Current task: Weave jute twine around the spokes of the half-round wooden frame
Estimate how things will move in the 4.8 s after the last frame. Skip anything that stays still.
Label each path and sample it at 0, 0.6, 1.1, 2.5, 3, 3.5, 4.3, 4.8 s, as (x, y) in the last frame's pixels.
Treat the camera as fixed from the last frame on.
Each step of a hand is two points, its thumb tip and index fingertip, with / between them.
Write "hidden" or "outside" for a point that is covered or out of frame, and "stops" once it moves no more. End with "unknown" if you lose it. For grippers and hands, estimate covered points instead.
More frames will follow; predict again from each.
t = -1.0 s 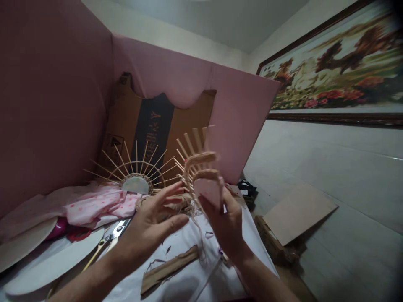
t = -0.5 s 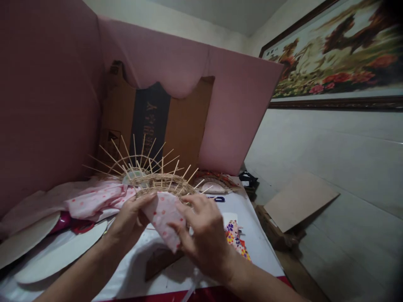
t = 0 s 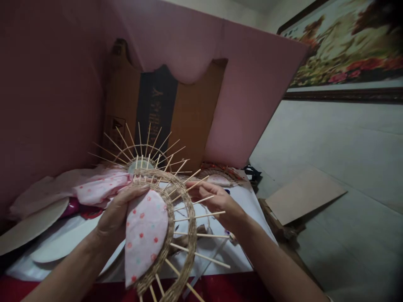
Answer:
half-round spoked frame with pink dotted fabric: (160, 231) (162, 234) (161, 236) (162, 241) (162, 241) (162, 238) (157, 235) (158, 233)
jute twine strand: (187, 186) (190, 197) (193, 201) (210, 194) (201, 205) (194, 218) (203, 203) (194, 221)
left hand: (152, 190)/(154, 186) (155, 192)/(153, 188) (157, 195)/(152, 186) (163, 198)/(158, 185) (161, 197)/(154, 192) (160, 199)/(153, 189) (158, 192)/(152, 185) (156, 189)/(150, 186)
right hand: (198, 186)/(187, 187) (194, 197)/(197, 201) (199, 199)/(201, 198) (217, 189)/(225, 195) (207, 206)/(211, 207) (196, 222)/(202, 223) (213, 202)/(214, 204) (205, 226)/(197, 231)

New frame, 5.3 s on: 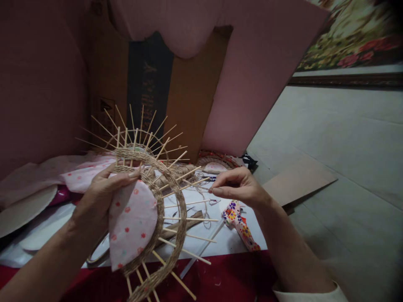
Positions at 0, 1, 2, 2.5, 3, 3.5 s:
half-round spoked frame with pink dotted fabric: (148, 215) (144, 208) (139, 202) (141, 211) (136, 201) (132, 191)
jute twine strand: (201, 189) (193, 195) (190, 200) (182, 207) (187, 195) (183, 203)
left hand: (144, 176)/(137, 170) (139, 176)/(133, 167) (124, 171)/(121, 164) (124, 173)/(123, 167) unknown
right hand: (211, 193)/(211, 195) (202, 200)/(200, 201) (201, 209)/(193, 206) (181, 211)/(186, 222) (189, 195)/(192, 206) (189, 205)/(190, 212)

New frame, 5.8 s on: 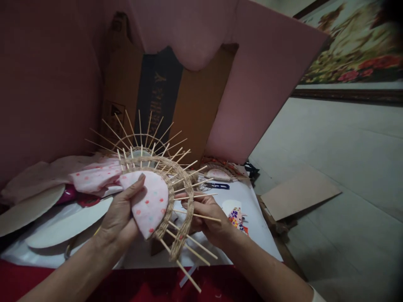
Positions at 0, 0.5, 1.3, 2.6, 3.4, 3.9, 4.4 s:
half-round spoked frame with pink dotted fabric: (156, 193) (153, 181) (134, 168) (121, 163) (143, 174) (134, 168) (122, 165)
jute twine strand: (183, 201) (182, 201) (181, 201) (183, 198) (179, 212) (178, 205) (177, 206)
left hand: (147, 181)/(148, 177) (156, 188)/(160, 175) (146, 181)/(147, 170) (136, 174)/(133, 160) (148, 179)/(154, 169) (141, 173)/(147, 164) (139, 170)/(145, 162)

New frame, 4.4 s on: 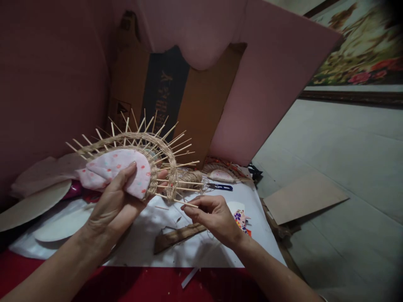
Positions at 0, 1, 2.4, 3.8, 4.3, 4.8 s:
half-round spoked frame with pink dotted fabric: (128, 162) (129, 165) (144, 171) (137, 166) (136, 164) (135, 163)
jute twine strand: (181, 206) (177, 210) (190, 200) (197, 198) (197, 195) (195, 197)
left hand: (144, 168)/(150, 160) (144, 171)/(150, 160) (151, 176)/(153, 167) (153, 178)/(153, 165) unknown
right hand: (185, 209)/(183, 214) (181, 224)/(172, 230) (192, 198)/(194, 207) (210, 195)/(210, 195) (212, 195)/(213, 196) (205, 197)/(206, 199)

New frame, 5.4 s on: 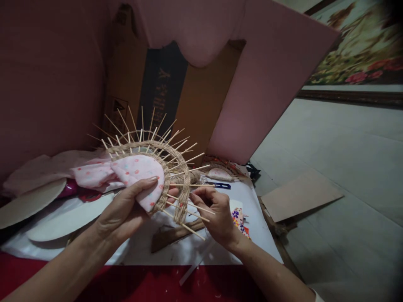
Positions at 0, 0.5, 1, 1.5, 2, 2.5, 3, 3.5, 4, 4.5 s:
half-round spoked frame with pink dotted fabric: (147, 171) (144, 170) (142, 168) (142, 167) (153, 173) (151, 173) (150, 173) (149, 163) (173, 165) (189, 217)
left hand: (159, 184)/(162, 176) (158, 182)/(159, 173) (157, 181)/(157, 170) (161, 182)/(161, 175) (162, 190)/(162, 180) (160, 186)/(160, 176) (160, 184)/(163, 174) (165, 170)/(168, 162) (210, 185)/(213, 187) (220, 172)/(232, 165)
right hand: (192, 195)/(191, 199) (193, 194)/(194, 199) (198, 194)/(198, 197) (200, 196)/(199, 197) (202, 190)/(203, 194) (196, 191)/(200, 197) (185, 197)/(185, 203) (184, 196)/(179, 208) (215, 172)/(213, 191) (217, 174)/(223, 191)

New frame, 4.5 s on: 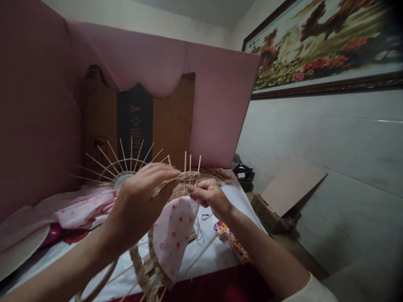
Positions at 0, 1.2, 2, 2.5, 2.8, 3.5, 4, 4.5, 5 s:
left hand: (180, 183)/(188, 176) (179, 176)/(185, 176) (180, 179)/(190, 173) (177, 176)/(187, 173) (178, 175)/(188, 170) (180, 173)/(193, 155) (178, 173)/(190, 159) (181, 174)/(196, 156) (185, 173)/(197, 155)

